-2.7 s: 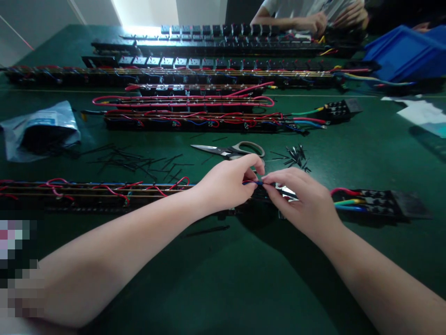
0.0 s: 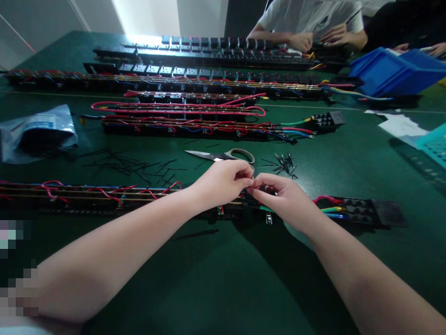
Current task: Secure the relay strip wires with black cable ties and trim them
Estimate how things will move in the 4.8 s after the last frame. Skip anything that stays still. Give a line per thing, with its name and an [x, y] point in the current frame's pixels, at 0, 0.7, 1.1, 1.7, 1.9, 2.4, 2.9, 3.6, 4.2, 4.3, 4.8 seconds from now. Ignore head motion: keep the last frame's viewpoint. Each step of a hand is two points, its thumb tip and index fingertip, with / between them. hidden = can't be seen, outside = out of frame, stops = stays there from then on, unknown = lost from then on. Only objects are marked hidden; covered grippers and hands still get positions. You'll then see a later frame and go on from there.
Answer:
scissors with grey-black handles: [224, 157] [224, 157] [224, 157] [224, 157] [251, 143] [295, 189] [275, 198] [272, 197] [276, 197] [277, 190] [287, 172]
left hand: [248, 180]/[250, 184] [245, 176]/[247, 180] [252, 185]/[251, 185] [246, 182]/[248, 185] [247, 180]/[247, 185] [246, 175]/[244, 177] [249, 176]/[248, 179] [250, 177]/[251, 179] [248, 167]/[246, 171] [240, 159]/[239, 161] [227, 164]/[237, 159]
right hand: [248, 189]/[253, 197] [247, 188]/[248, 196] [259, 175]/[254, 181] [240, 165]/[235, 161] [257, 157]/[259, 148] [292, 216]/[297, 191] [273, 223]/[277, 194] [268, 222]/[279, 197] [269, 212]/[286, 197] [268, 210]/[288, 195] [276, 185]/[288, 180]

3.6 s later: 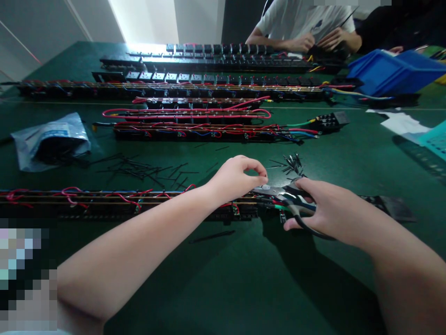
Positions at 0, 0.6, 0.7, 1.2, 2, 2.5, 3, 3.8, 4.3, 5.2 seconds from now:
scissors with grey-black handles: [287, 198] [291, 198] [293, 191] [302, 173] [304, 164] [283, 173] [281, 174] [274, 176] stops
left hand: [264, 179]/[265, 181] [261, 169]/[260, 173] [253, 161]/[252, 163] [240, 167]/[250, 162] [246, 170]/[253, 169] [246, 170]/[254, 168] [246, 170]/[254, 169] [261, 190]/[263, 193] [261, 193]/[258, 192] [261, 191]/[259, 192]
right hand: [283, 223]/[291, 198] [283, 213]/[299, 197] [283, 211]/[301, 195] [290, 186]/[300, 180] [299, 176]/[297, 174] [293, 181]/[294, 168] [291, 181]/[288, 169] [289, 185]/[282, 174] stops

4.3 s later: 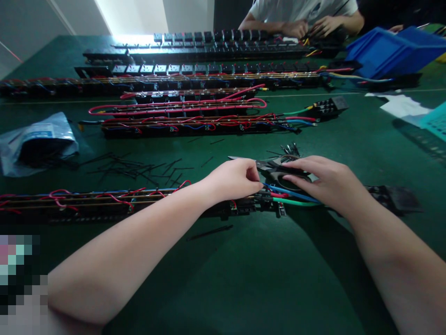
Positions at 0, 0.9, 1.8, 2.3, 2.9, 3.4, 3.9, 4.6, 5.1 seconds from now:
scissors with grey-black handles: [270, 167] [272, 168] [274, 168] [271, 168] [270, 168] [271, 168] [269, 167] [261, 164] [261, 164]
long relay strip with multicolored wires and terminal block: [174, 194] [174, 194] [174, 194] [208, 201] [205, 197] [206, 199] [200, 199] [192, 199] [187, 200]
left hand: [259, 185]/[256, 184] [259, 183]/[256, 185] [258, 181]/[257, 184] [246, 216]/[241, 183] [236, 212]/[237, 185] [235, 213]/[238, 185] [239, 213]/[236, 183] [190, 220]/[185, 185] [174, 208]/[165, 183]
right hand: [286, 176]/[278, 167] [286, 176]/[279, 168] [285, 176]/[280, 167] [286, 173]/[278, 166] [286, 174]/[277, 167] [286, 174]/[278, 167] [287, 174]/[283, 168] [231, 202]/[232, 172] [221, 205]/[219, 179]

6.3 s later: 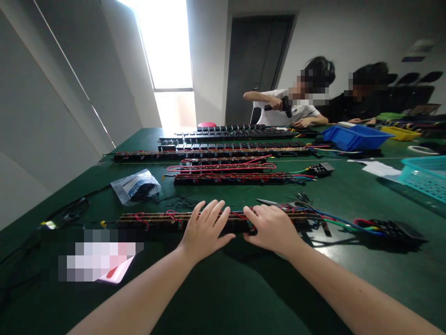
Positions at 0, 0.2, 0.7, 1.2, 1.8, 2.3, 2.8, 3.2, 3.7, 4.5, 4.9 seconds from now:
long relay strip with multicolored wires and terminal block: [238, 221] [240, 210] [254, 167] [249, 165] [245, 167] stops
short relay strip with looped red wire: [223, 165] [223, 165] [223, 165] [226, 162] [229, 158] [225, 162] [224, 159] [224, 157] [240, 140] [283, 145] [274, 216]
left hand: [234, 233]/[229, 211] [238, 246]/[242, 235] [238, 239]/[225, 238] [236, 222]/[224, 226] [237, 221]/[224, 226] [236, 218]/[222, 225] [237, 218]/[222, 225] [236, 217]/[223, 225] [234, 216]/[223, 224] [262, 265]/[257, 237] [247, 247]/[242, 222]
right hand: [246, 229]/[245, 212] [258, 217]/[259, 200] [269, 174]/[275, 160] [255, 170]/[259, 160] [261, 157]/[263, 152] [247, 156]/[248, 152] unknown

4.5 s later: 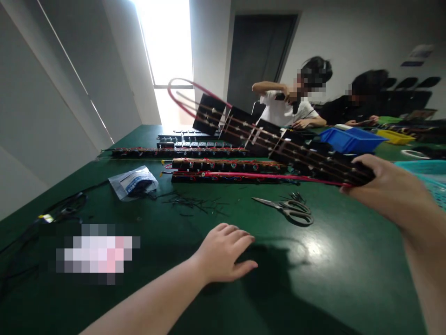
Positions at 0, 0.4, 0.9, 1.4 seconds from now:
short relay strip with looped red wire: [279, 144] [268, 214] [268, 226] [262, 229]
left hand: [253, 259]/[250, 233] [240, 242]/[236, 218] [242, 256]/[239, 252] [248, 269]/[247, 271]
right hand: [341, 185]/[345, 173] [326, 231]/[323, 223] [322, 238]/[316, 231] [308, 252]/[290, 229]

